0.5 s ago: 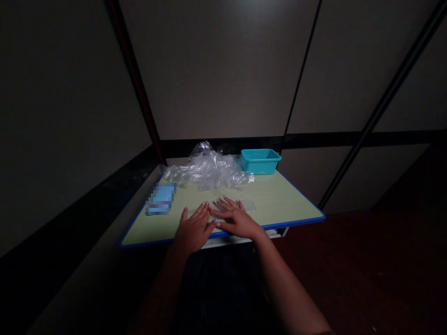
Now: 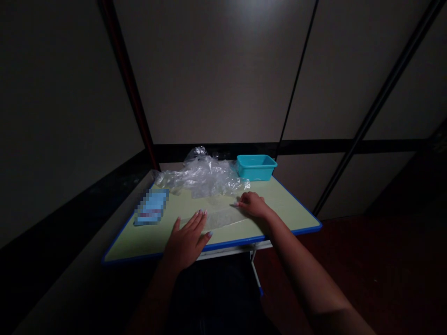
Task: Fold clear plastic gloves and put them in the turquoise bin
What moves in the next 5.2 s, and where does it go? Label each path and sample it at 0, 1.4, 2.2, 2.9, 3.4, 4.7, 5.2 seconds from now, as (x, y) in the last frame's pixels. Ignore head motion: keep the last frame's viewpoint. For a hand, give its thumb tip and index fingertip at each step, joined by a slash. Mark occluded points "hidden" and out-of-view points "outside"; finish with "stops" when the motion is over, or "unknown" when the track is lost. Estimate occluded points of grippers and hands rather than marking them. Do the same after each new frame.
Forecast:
folded clear plastic glove: (221, 218) (221, 216) (221, 216) (220, 217) (219, 217) (206, 215) (203, 216)
left hand: (207, 233)/(208, 216) (214, 235)/(214, 219) (211, 233)/(208, 212) (204, 231)/(205, 227) stops
right hand: (237, 204)/(241, 204) (237, 201)/(243, 205) (240, 203)/(246, 206) (246, 203)/(251, 207) (239, 197)/(243, 192) (189, 205)/(196, 202) (215, 206)/(215, 196)

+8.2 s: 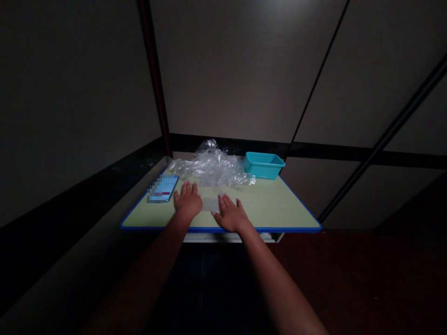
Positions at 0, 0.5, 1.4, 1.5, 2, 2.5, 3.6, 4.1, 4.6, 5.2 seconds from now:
left hand: (200, 194)/(195, 183) (216, 193)/(211, 181) (219, 193)/(216, 180) (216, 193)/(213, 180) (190, 189)/(193, 176) (216, 195)/(212, 185) (209, 202)/(209, 189) (195, 195)/(192, 181) (178, 185)/(171, 205) (176, 184)/(170, 204)
right hand: (213, 212)/(219, 196) (212, 212)/(219, 196) (212, 212)/(219, 196) (212, 212)/(219, 196) (212, 212)/(219, 196) (211, 213)/(218, 196) (212, 213)/(221, 195) (215, 211)/(221, 192) (246, 193)/(256, 206) (248, 192)/(255, 205)

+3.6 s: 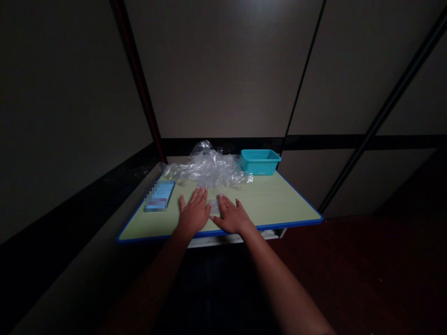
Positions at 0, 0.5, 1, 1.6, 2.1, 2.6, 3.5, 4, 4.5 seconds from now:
left hand: (208, 204)/(207, 191) (192, 199)/(189, 185) (174, 191)/(168, 212) (172, 190)/(167, 211) (169, 189)/(165, 212) (169, 192)/(163, 213) (182, 194)/(173, 212) (176, 194)/(170, 211) (180, 194)/(173, 212)
right hand: (211, 216)/(219, 196) (214, 213)/(219, 193) (244, 192)/(255, 204) (246, 190)/(254, 203) (245, 190)/(252, 204) (263, 188)/(265, 205) (247, 189)/(254, 202) (239, 192)/(246, 205) (226, 199)/(238, 210)

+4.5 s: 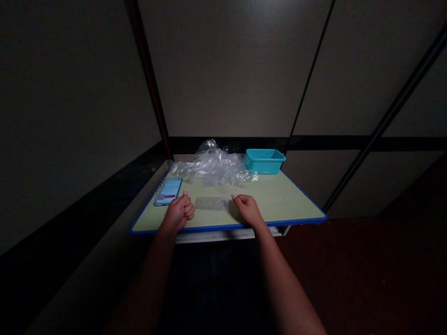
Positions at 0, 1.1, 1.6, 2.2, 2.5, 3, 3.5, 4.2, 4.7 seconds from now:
folded clear plastic glove: (212, 203) (217, 203) (217, 203) (218, 203) (217, 203) (217, 203) (217, 202) (216, 197) (225, 204)
left hand: (189, 190)/(183, 206) (212, 207)/(215, 198) (212, 209)/(214, 197) (215, 209)/(215, 198) (219, 213)/(215, 198) (215, 211)/(215, 198) (209, 208)/(216, 200) (202, 196)/(201, 197) (203, 197)/(202, 198)
right hand: (233, 195)/(244, 206) (232, 218)/(230, 213) (229, 216)/(225, 213) (227, 219)/(221, 212) (228, 219)/(221, 212) (229, 217)/(222, 212) (225, 209)/(223, 204) (230, 192)/(233, 193) (237, 200)/(238, 195)

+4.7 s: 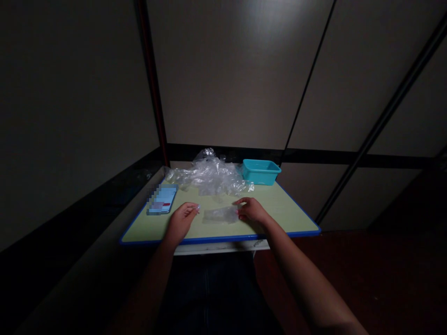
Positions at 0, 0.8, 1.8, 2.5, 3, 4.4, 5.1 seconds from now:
left hand: (199, 207)/(198, 208) (209, 221)/(207, 223) (209, 216)/(212, 208) (232, 215)/(221, 202) (233, 217)/(221, 203) (226, 220)/(221, 203) (207, 215)/(211, 198)
right hand: (233, 211)/(234, 206) (219, 224)/(216, 207) (244, 202)/(242, 204) (237, 206)/(241, 211) (234, 205)/(235, 209) (223, 210)/(221, 204) (228, 215)/(224, 199)

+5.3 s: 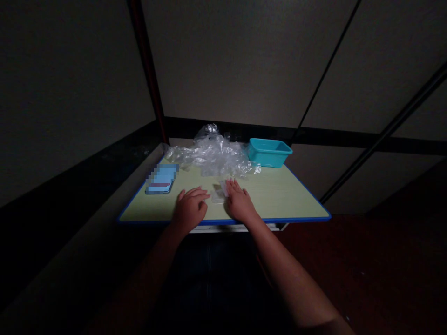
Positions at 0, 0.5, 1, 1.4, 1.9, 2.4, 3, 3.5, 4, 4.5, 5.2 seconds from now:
left hand: (202, 203)/(212, 198) (209, 211)/(218, 203) (210, 211)/(218, 205) (212, 210)/(216, 204) (207, 209)/(219, 197) (206, 210)/(218, 198) (203, 208)/(210, 197) (204, 209)/(215, 202) (214, 205)/(215, 189) (215, 195)/(219, 188) (215, 196)/(217, 187)
right hand: (230, 200)/(227, 181) (226, 199)/(221, 181) (219, 197)/(215, 182) (216, 198)/(214, 185) (216, 195)/(214, 185) (227, 200)/(225, 185) (227, 200)/(222, 192) (224, 201)/(219, 193) (224, 202)/(219, 194) (224, 204)/(219, 196) (222, 211)/(223, 194)

